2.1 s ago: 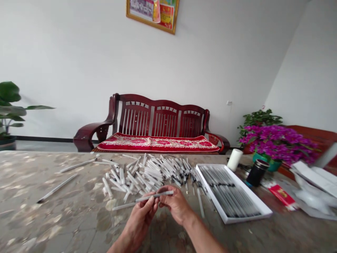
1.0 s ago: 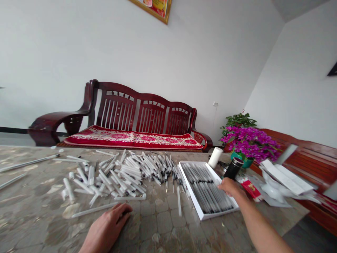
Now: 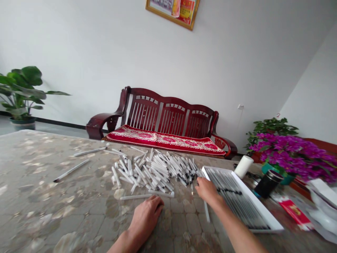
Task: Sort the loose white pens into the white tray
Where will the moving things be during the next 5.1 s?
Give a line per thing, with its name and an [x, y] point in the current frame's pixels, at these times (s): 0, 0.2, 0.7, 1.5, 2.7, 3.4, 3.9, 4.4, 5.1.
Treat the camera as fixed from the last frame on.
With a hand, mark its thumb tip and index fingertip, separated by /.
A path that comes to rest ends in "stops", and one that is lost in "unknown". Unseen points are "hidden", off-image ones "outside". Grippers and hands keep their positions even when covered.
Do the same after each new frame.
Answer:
translucent white pen: [206, 209] [206, 209] [180, 204] [159, 194] [158, 194] [148, 185] [150, 187] [151, 187] [153, 189]
thin pen refill: hidden hidden hidden [200, 190] [173, 203] hidden hidden hidden hidden
left hand: [160, 206]/[163, 210] [160, 206]/[163, 210] [173, 203]/[175, 207] [161, 187]/[161, 193] [163, 188]/[160, 190] [155, 187]/[154, 187] [157, 187]/[154, 187] [158, 187]/[155, 188] [160, 188]/[157, 188]
right hand: [198, 187]/[196, 184] [204, 194]/[201, 189] [180, 188]/[179, 183] [205, 189]/[201, 188] [182, 210]/[174, 207] [194, 181]/[195, 178] [192, 184]/[192, 187] [168, 188]/[171, 191] [168, 190]/[169, 191]

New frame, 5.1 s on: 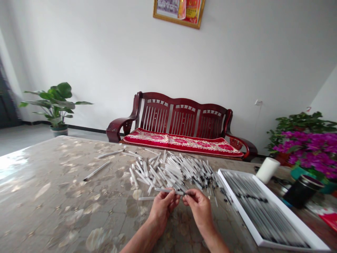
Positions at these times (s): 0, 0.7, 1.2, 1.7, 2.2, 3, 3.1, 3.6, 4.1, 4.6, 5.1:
translucent white pen: [170, 191] [170, 194] [172, 194] [172, 194] [173, 196] [164, 184] [163, 185] [159, 185] [158, 184] [158, 186] [165, 193]
left hand: [176, 191]/[173, 191] [178, 193]/[175, 194] [179, 193]/[176, 196] [180, 194]/[177, 197] [183, 196]/[179, 199] [172, 185]/[169, 189] [171, 185]/[168, 188] [162, 181]/[159, 184] [161, 180]/[158, 183] [165, 184]/[163, 187] [171, 188]/[168, 192]
right hand: [184, 193]/[185, 194] [186, 194]/[185, 202] [188, 193]/[185, 203] [186, 195]/[186, 202] [189, 191]/[187, 207] [204, 192]/[199, 186] [209, 192]/[202, 184] [197, 196]/[187, 193] [194, 193]/[186, 188] [192, 186]/[189, 185] [160, 169]/[158, 165]

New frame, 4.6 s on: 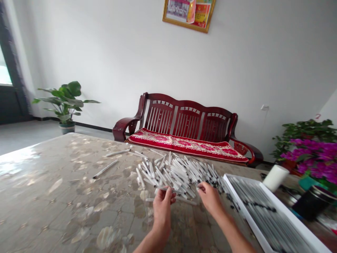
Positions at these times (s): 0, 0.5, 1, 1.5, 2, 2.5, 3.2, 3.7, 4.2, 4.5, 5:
translucent white pen: [166, 188] [172, 195] [169, 192] [170, 192] [175, 192] [176, 192] [186, 195] [212, 194] [291, 210] [277, 219] hidden
left hand: [173, 186]/[170, 190] [179, 191]/[175, 195] [171, 186]/[168, 189] [172, 186]/[169, 189] [175, 186]/[171, 190] [178, 189]/[173, 192] [184, 192]/[180, 194] [191, 212]/[191, 207] [189, 216]/[192, 216] [187, 212]/[188, 216] [183, 210]/[188, 211]
right hand: [198, 189]/[195, 189] [168, 171]/[165, 166] [189, 197]/[184, 196] [189, 199]/[184, 199] [191, 195]/[187, 194] [191, 196]/[186, 195] [197, 196]/[195, 199] [217, 193]/[212, 192] [284, 200]/[288, 203] [274, 219]/[281, 222] [279, 224]/[280, 227]

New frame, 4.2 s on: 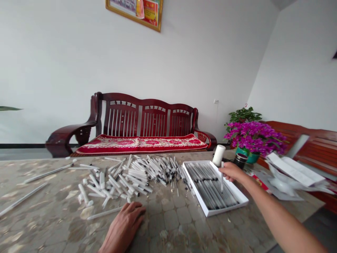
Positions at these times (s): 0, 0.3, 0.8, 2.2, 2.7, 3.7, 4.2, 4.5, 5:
translucent white pen: [222, 177] [218, 186] hidden hidden hidden hidden hidden hidden hidden
translucent white pen: hidden hidden hidden hidden hidden [136, 188] [143, 186] [143, 185] [142, 190]
white pen barrel: hidden hidden hidden [129, 205] [140, 196] [139, 200] stops
left hand: [142, 215]/[147, 213] [140, 211]/[143, 215] [137, 211]/[143, 209] [126, 203]/[133, 198] [144, 191]/[147, 194] [138, 187]/[140, 187] [136, 193]/[141, 188] [135, 193]/[140, 187] [136, 195]/[142, 190]
right hand: [219, 171]/[221, 172] [216, 188]/[220, 188] [219, 190]/[219, 192] [172, 185]/[170, 188] [153, 197]/[150, 202] [175, 184]/[174, 185] [173, 181]/[172, 182] [174, 181]/[173, 181] [175, 181]/[175, 182]

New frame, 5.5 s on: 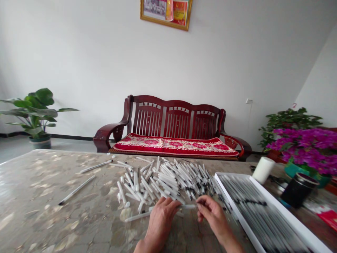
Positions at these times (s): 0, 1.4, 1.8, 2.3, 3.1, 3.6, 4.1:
translucent white pen: [184, 207] [165, 194] [165, 194] [162, 192] [162, 192] [162, 193] [166, 196]
left hand: [177, 208]/[182, 208] [173, 192]/[168, 198] [171, 192]/[167, 195] [169, 190]/[166, 192] [168, 190]/[166, 192] [170, 191]/[167, 193] [173, 193]/[170, 196]
right hand: [198, 203]/[196, 204] [227, 209]/[223, 209] [226, 206]/[223, 207] [183, 199]/[182, 197] [178, 191]/[179, 189] [178, 192]/[179, 191] [180, 194]/[176, 189]

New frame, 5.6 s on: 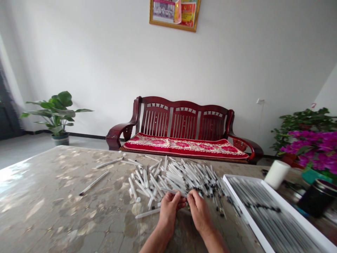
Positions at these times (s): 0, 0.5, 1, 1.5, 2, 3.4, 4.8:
translucent white pen: [175, 195] [176, 195] [182, 193] [185, 213] [178, 193] [178, 193] hidden
left hand: [182, 191]/[180, 196] [182, 192]/[180, 196] [186, 195]/[183, 195] [188, 201]/[188, 211] [181, 190]/[178, 193] [180, 191]/[175, 192] [188, 199]/[184, 196]
right hand: [188, 193]/[187, 201] [189, 192]/[187, 203] [195, 191]/[195, 204] [196, 190]/[196, 201] [206, 194]/[199, 185] [191, 193]/[192, 193] unknown

